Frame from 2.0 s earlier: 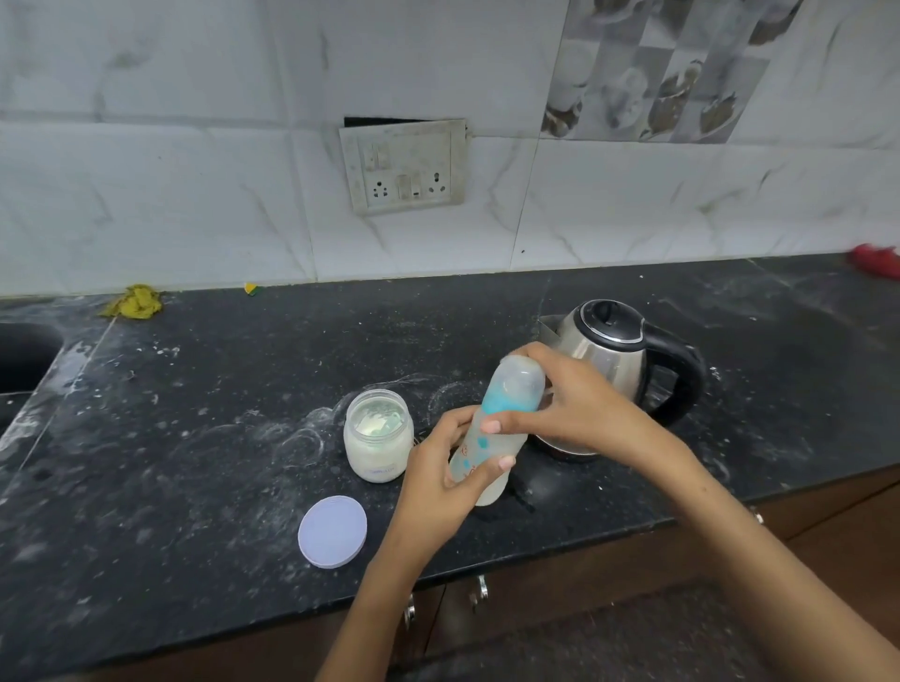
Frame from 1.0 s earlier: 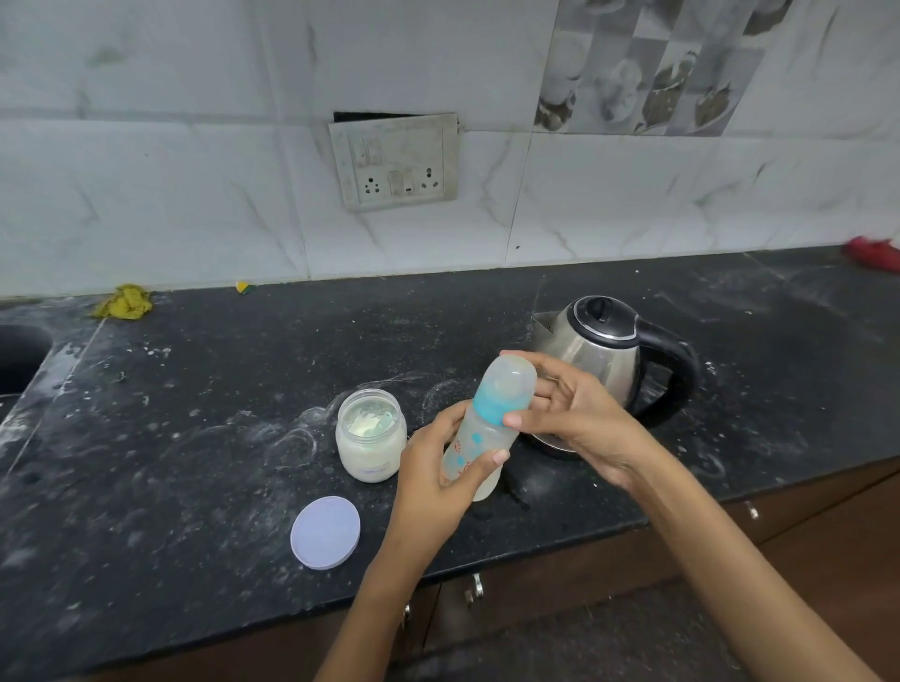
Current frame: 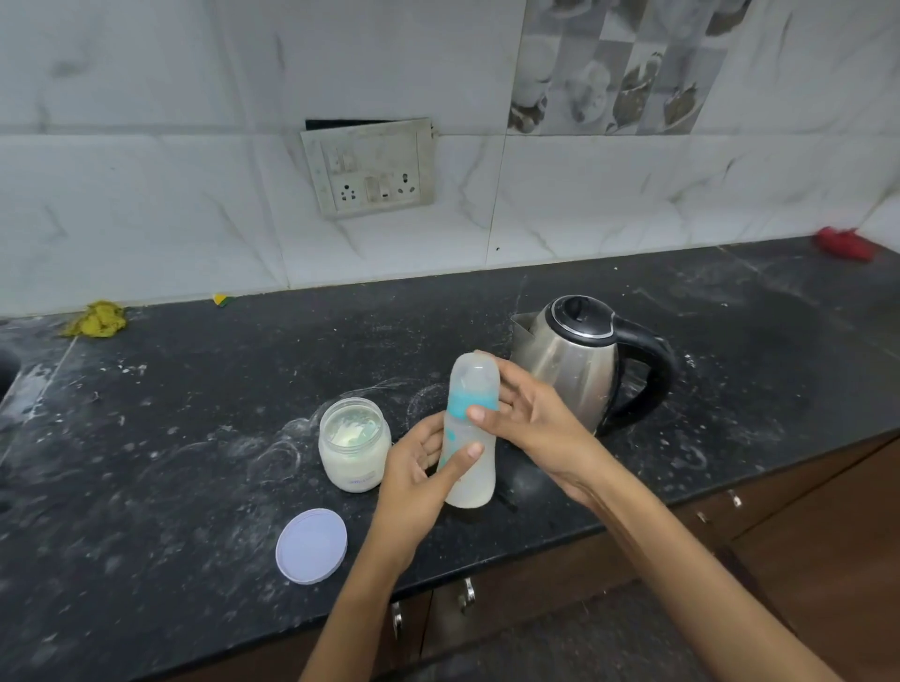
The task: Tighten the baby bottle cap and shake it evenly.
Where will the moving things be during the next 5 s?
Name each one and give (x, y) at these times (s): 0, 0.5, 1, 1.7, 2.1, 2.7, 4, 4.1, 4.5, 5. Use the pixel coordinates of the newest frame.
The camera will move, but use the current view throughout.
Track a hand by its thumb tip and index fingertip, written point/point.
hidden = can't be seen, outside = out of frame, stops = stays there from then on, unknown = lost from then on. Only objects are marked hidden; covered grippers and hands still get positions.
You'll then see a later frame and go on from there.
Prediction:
baby bottle with blue collar and clear cap: (470, 430) (473, 413) (474, 414) (483, 420) (502, 435) (535, 426) (566, 447) (568, 447) (569, 453) (585, 459)
left hand: (482, 446)/(473, 413) (486, 395)/(450, 369) (480, 392)/(461, 363) (493, 374)/(465, 344) (452, 397)/(449, 346) (482, 519)/(479, 464) (486, 552)/(486, 504) stops
right hand: (467, 416)/(470, 361) (452, 449)/(483, 388) (454, 443)/(497, 348) (459, 444)/(492, 327) (494, 454)/(524, 348) (534, 436)/(576, 364) (564, 457)/(585, 385) (567, 455)/(588, 386) (567, 461)/(589, 397) (581, 430)/(561, 427)

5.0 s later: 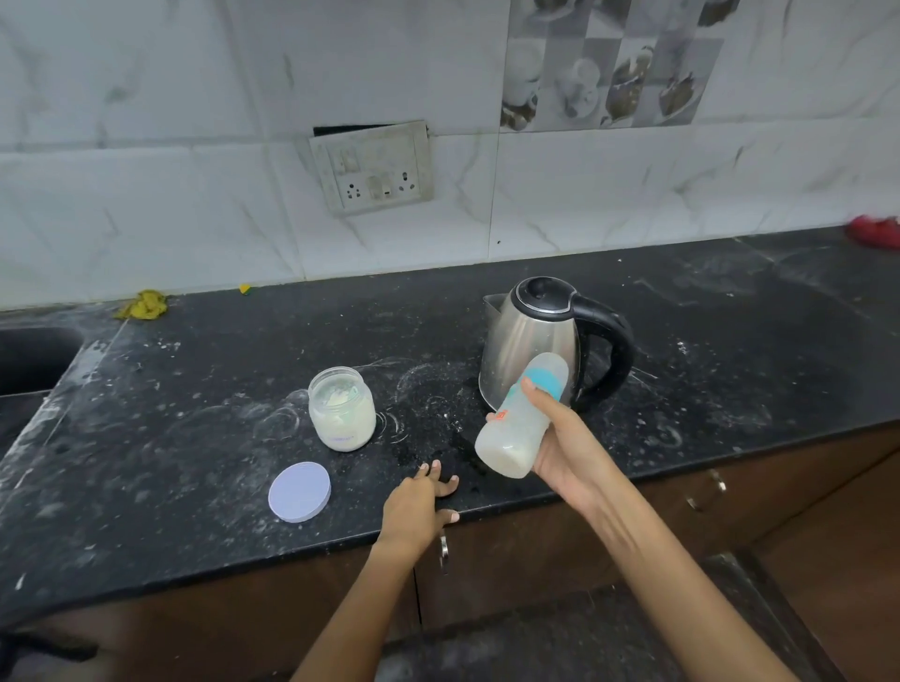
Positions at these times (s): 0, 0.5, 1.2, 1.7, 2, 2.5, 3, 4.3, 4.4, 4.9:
baby bottle with blue collar and clear cap: (523, 415) (531, 394) (494, 423) (512, 408) (495, 430) (499, 420) (502, 409) (526, 422) (534, 405) (491, 448)
right hand: (517, 388)/(506, 388) (513, 405)/(557, 349) (494, 430)/(530, 368) (511, 412)/(545, 358) (490, 440)/(523, 372) (501, 417)/(515, 375) (504, 421)/(526, 346) (513, 439)/(553, 352) (521, 418)/(567, 345) (491, 457)/(521, 373)

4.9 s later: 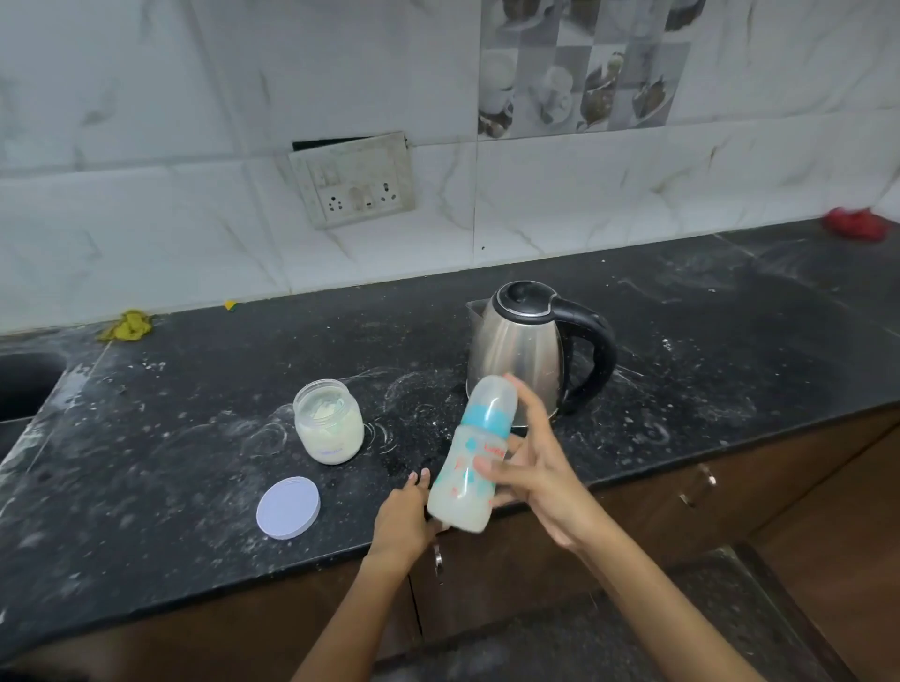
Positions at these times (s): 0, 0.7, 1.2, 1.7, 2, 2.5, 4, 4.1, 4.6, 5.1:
baby bottle with blue collar and clear cap: (474, 454) (501, 431) (474, 461) (531, 398) (490, 429) (506, 423) (459, 474) (478, 435) (463, 463) (499, 417)
right hand: (473, 463)/(501, 377) (496, 432)/(534, 377) (472, 461)/(498, 395) (521, 397)/(565, 360) (497, 424)/(507, 368) (524, 411)/(480, 377) (455, 488)/(475, 386) (473, 446)/(502, 365) (463, 470)/(483, 387) (498, 424)/(529, 362)

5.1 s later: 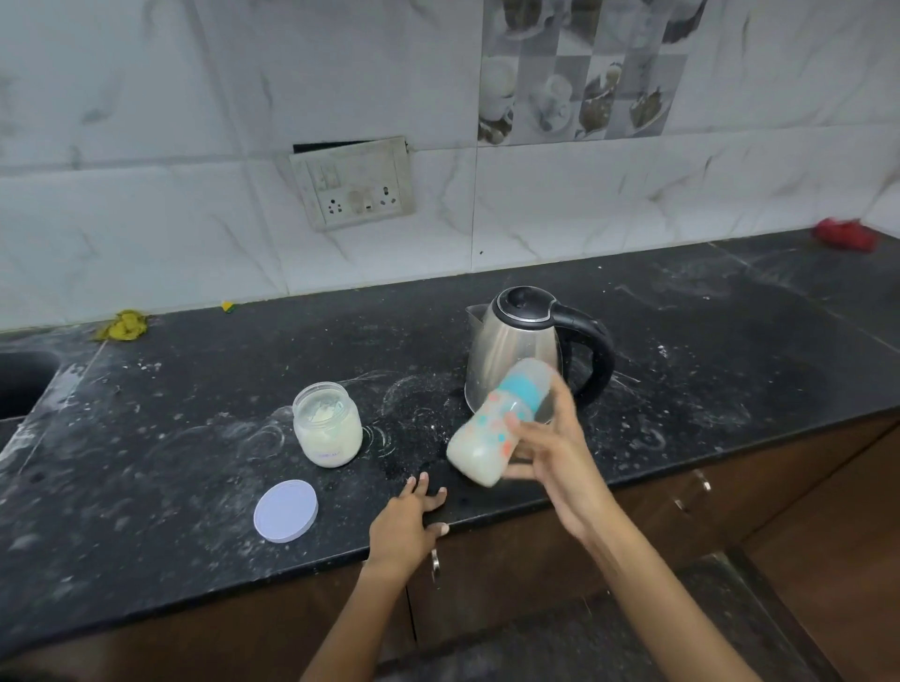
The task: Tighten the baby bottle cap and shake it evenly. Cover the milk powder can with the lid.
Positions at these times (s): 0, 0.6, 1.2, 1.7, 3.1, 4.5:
baby bottle with blue collar and clear cap: (501, 422) (475, 457) (468, 459) (475, 438) (448, 432) (448, 432)
round lavender lid: (285, 510) (285, 510) (285, 510) (285, 510) (289, 507) (319, 389)
left hand: (446, 520)/(447, 478) (444, 517)/(440, 479) (444, 521)/(428, 480) (445, 521)/(446, 481) (320, 510)/(292, 472) (342, 436)/(307, 394)
right hand: (499, 428)/(530, 367) (475, 457)/(496, 388) (468, 459)/(495, 387) (464, 453)/(506, 378) (366, 481)/(373, 451) (310, 411)/(325, 364)

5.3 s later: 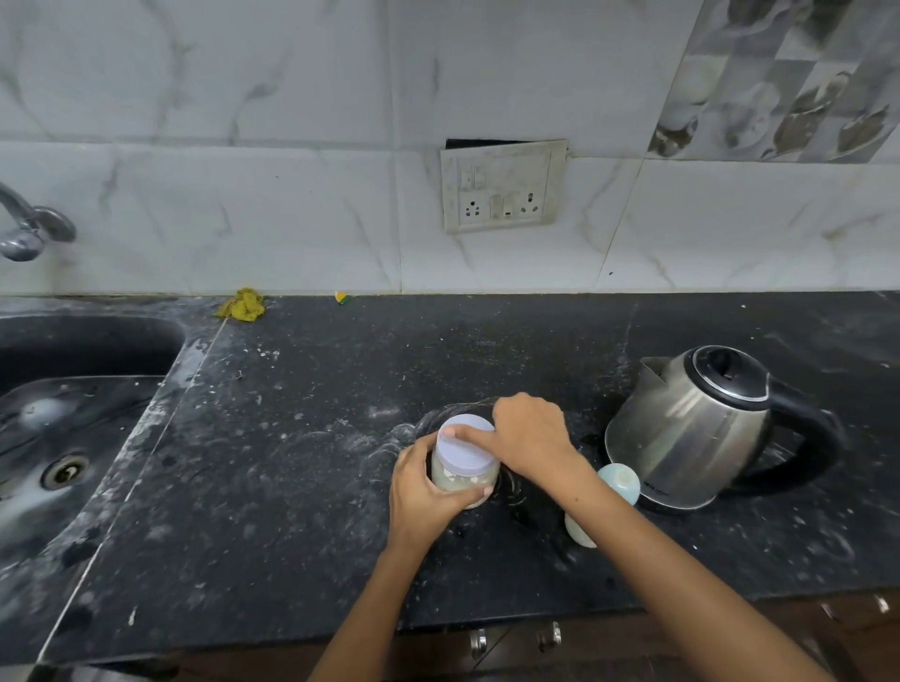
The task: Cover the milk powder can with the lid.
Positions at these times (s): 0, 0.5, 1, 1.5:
left hand: (489, 487)/(451, 439) (488, 489)/(448, 436) (485, 486)/(446, 437) (480, 467)/(453, 432)
right hand: (447, 431)/(509, 439) (455, 479)/(460, 428) (458, 470)/(475, 427) (585, 514)/(639, 491)

